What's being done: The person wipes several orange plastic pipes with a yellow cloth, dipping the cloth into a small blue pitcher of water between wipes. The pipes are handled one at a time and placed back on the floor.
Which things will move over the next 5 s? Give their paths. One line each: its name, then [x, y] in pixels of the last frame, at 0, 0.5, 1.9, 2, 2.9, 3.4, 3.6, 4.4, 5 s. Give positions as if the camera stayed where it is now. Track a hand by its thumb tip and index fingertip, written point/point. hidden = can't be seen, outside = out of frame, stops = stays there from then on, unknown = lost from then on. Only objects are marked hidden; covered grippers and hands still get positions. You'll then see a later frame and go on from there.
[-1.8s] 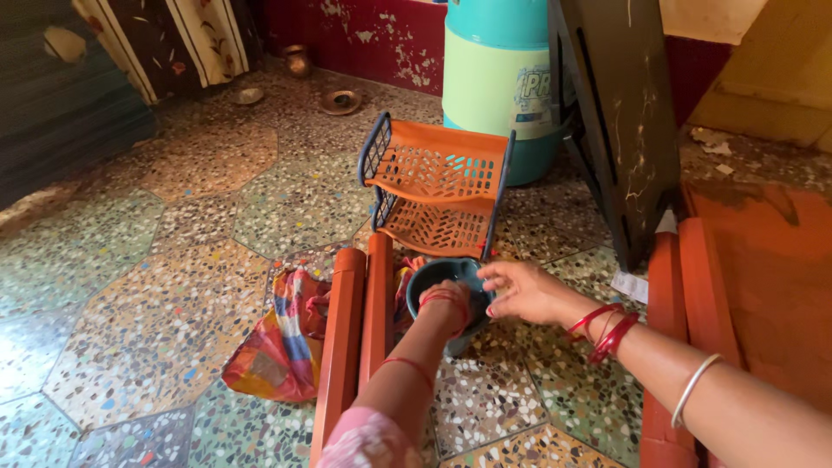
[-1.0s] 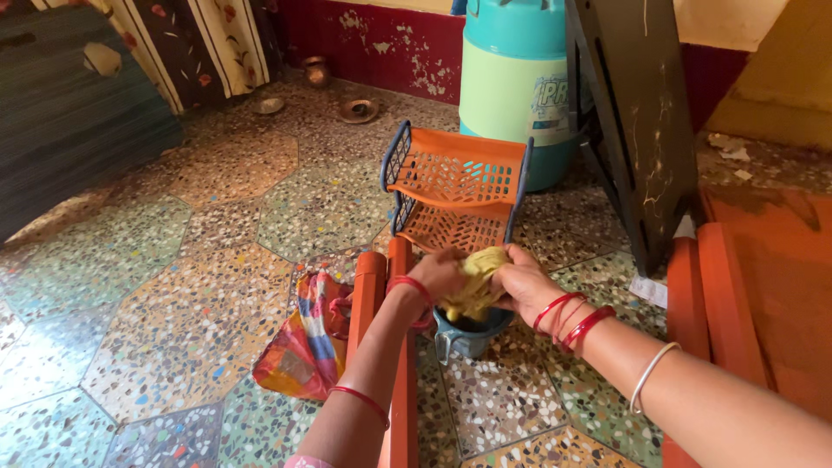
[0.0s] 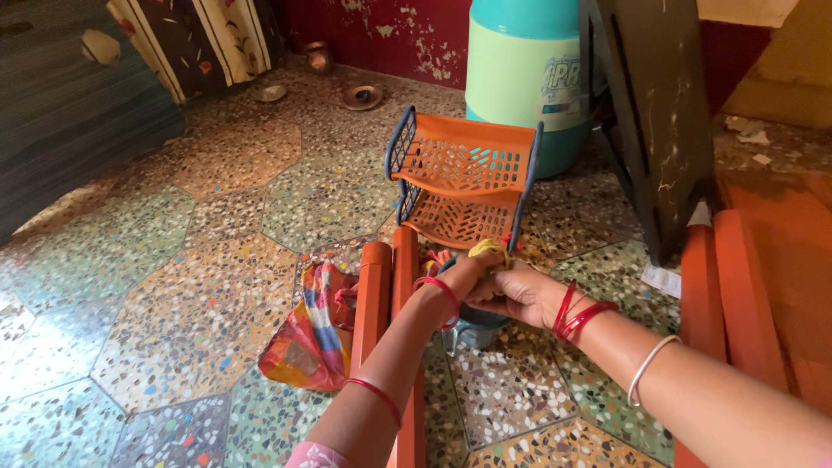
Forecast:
yellow cloth: [487, 255] [504, 266] [483, 273] [495, 265] [491, 266] [485, 271] [489, 270] [499, 278] [540, 271]
left hand: [493, 254]/[497, 266] [491, 281]/[496, 223] [463, 299]/[473, 251] [484, 296]/[477, 235] [484, 283]/[476, 253] [480, 288]/[470, 271] [489, 290]/[476, 278] [514, 309]/[494, 295] [525, 232]/[523, 253]
right hand: [472, 292]/[466, 273] [489, 282]/[496, 283] [480, 301]/[467, 262] [487, 290]/[485, 272] [472, 292]/[479, 271] [490, 289]/[502, 271] [499, 285]/[496, 263] [518, 291]/[498, 257] [542, 315]/[551, 293]

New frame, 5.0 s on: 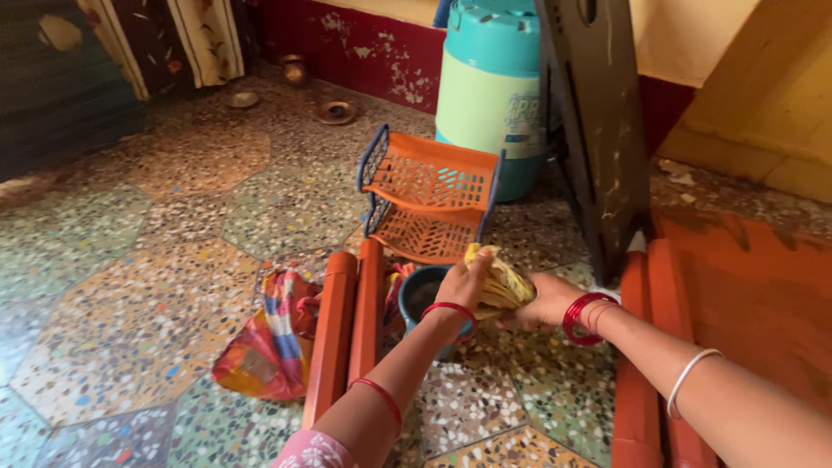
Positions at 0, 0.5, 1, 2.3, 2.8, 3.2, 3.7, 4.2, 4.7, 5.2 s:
yellow cloth: [499, 285] [529, 365] [547, 391] [560, 339] [640, 281] [754, 195] [750, 205] [706, 253] [742, 200] [738, 247]
orange plastic pipe: [636, 367] [636, 367] [657, 373] [782, 237] [801, 258] [827, 285] outside outside outside outside
left hand: [486, 249]/[484, 268] [548, 306]/[514, 290] [548, 328]/[530, 330] [527, 274]/[551, 287] [610, 225]/[638, 234] [783, 124]/[781, 90] [785, 131]/[781, 150] [742, 152]/[738, 159] [823, 106]/[821, 113] [770, 143]/[770, 172]
right hand: [500, 325]/[509, 306] [635, 370]/[612, 347] outside/[599, 439] [762, 148]/[772, 116] [796, 118]/[783, 118] [794, 129]/[784, 119] [829, 150]/[829, 145] [820, 157]/[825, 144] [813, 156]/[831, 139] [795, 151]/[802, 151]

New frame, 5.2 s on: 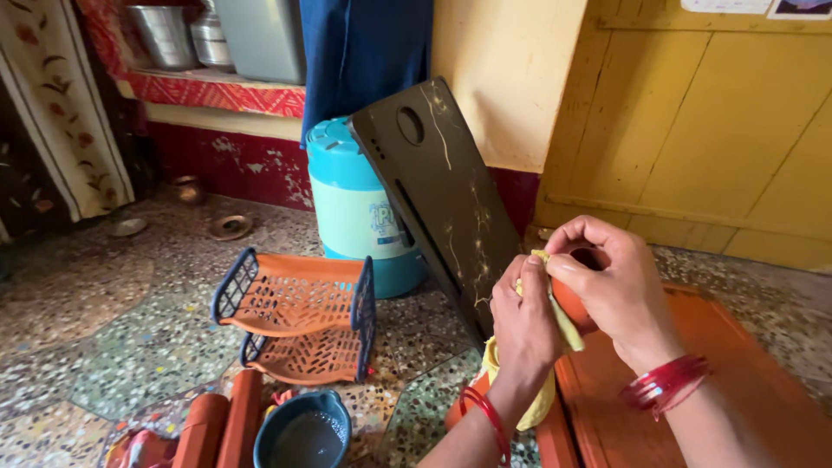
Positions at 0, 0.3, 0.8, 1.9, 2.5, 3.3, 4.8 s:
yellow cloth: [536, 351] [480, 381] [581, 399] [516, 439] [608, 384] [520, 427] [597, 332]
orange plastic pipe: [530, 341] [477, 375] [596, 359] [601, 397] [623, 386] [575, 402] [586, 374]
left hand: [532, 259]/[549, 278] [545, 316]/[549, 326] [578, 266]/[591, 290] [526, 388]/[528, 375] [657, 408]/[600, 336] [557, 439]/[515, 383] [628, 355]/[569, 275]
right hand: [554, 263]/[558, 262] [570, 343]/[576, 339] [607, 265]/[608, 243] [637, 269]/[629, 266] [687, 258]/[670, 261] [600, 309]/[619, 282] [632, 243]/[641, 262]

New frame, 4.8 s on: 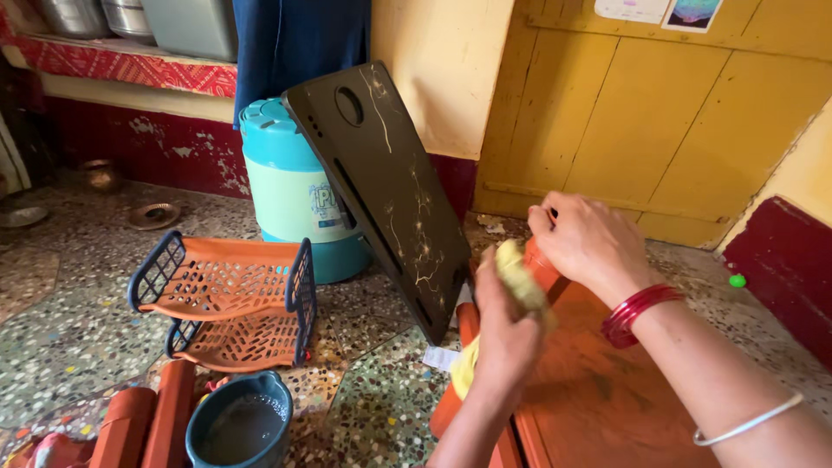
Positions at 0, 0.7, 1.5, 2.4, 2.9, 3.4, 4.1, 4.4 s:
yellow cloth: [510, 292] [542, 291] [485, 363] [483, 361] [460, 402] [537, 386] [498, 400] [470, 403]
orange plastic pipe: [501, 331] [526, 317] [511, 330] [523, 333] [535, 321] [642, 245] [710, 236] [698, 236]
left hand: [535, 311]/[485, 242] [580, 308]/[532, 259] [527, 365]/[484, 311] [520, 374]/[484, 331] [493, 421]/[459, 372] [585, 423]/[564, 342] [499, 372]/[511, 363] [463, 383]/[480, 369]
right hand: [537, 209]/[547, 228] [569, 212]/[578, 228] [551, 214]/[561, 230] [583, 216]/[575, 230] [610, 215]/[652, 166] [610, 259]/[599, 250] [667, 234]/[661, 229] [622, 268]/[625, 252]

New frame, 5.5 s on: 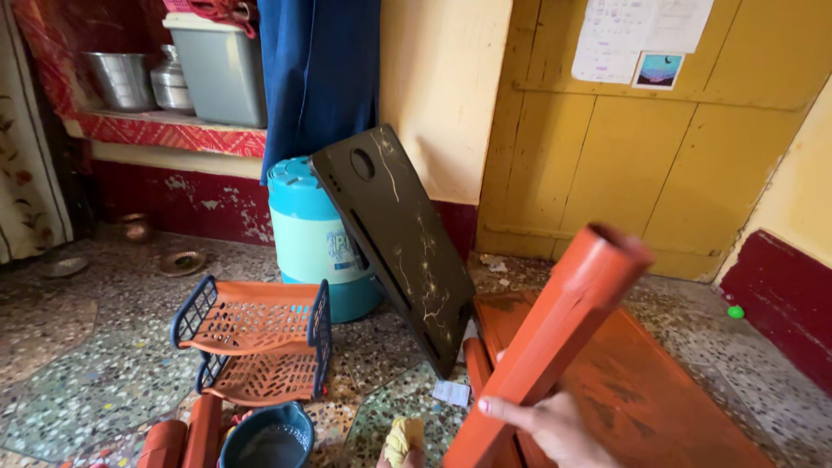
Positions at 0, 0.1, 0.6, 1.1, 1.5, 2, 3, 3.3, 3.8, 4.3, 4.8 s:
yellow cloth: [404, 442] [394, 424] [470, 297] [470, 346] [502, 316] [468, 311] [518, 318] [518, 346] [516, 304] [476, 308] [505, 349]
orange plastic pipe: [539, 358] [525, 368] [499, 371] [482, 383] [478, 394] [461, 405] [471, 418] [478, 425] [491, 395] [485, 375] [500, 352]
left hand: [416, 410]/[412, 411] [408, 396]/[403, 392] [467, 265]/[482, 266] [508, 317]/[459, 314] [524, 348]/[493, 349] [492, 330]/[448, 336] [524, 348]/[494, 340] [553, 356]/[527, 343] [517, 256]/[532, 274] [445, 242]/[466, 241] [482, 279]/[499, 282]
right hand: [490, 406]/[499, 374] [480, 420]/[493, 384] [466, 394]/[487, 339] [452, 379]/[467, 306] [446, 382]/[470, 333] [437, 382]/[464, 318] [455, 393]/[467, 344] [486, 409]/[462, 359] [494, 393]/[477, 345] [514, 291]/[505, 256] [528, 276]/[519, 262]

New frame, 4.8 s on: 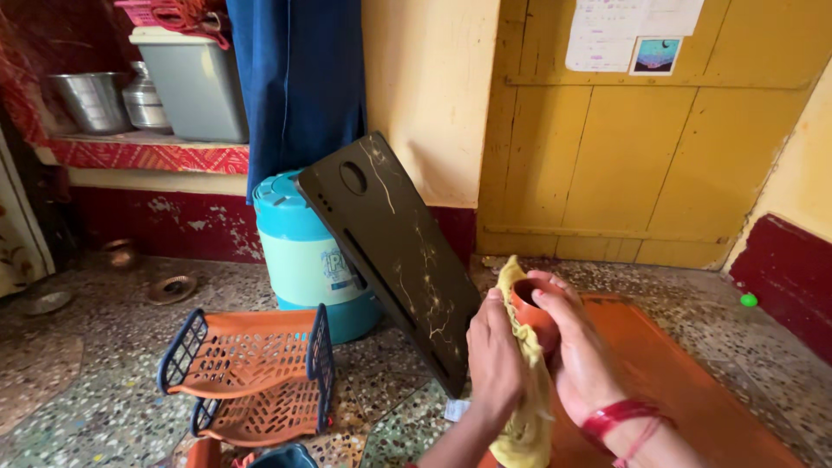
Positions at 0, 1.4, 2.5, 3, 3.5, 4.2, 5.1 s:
yellow cloth: [524, 377] [497, 427] [542, 418] [544, 372] [563, 375] [557, 385] [518, 359]
orange plastic pipe: [520, 383] [530, 437] [572, 393] [577, 382] [555, 381] [525, 382] [493, 372]
left hand: [494, 302]/[512, 302] [498, 294]/[514, 326] [527, 385]/[527, 380] [570, 321]/[553, 303] [604, 350]/[565, 288] [594, 380]/[556, 333] [563, 366]/[517, 309]
right hand: [545, 298]/[534, 281] [515, 364]/[514, 319] [591, 292]/[576, 267] [585, 287]/[580, 275] [575, 294]/[572, 285] [576, 294]/[575, 282] [520, 287]/[519, 278]

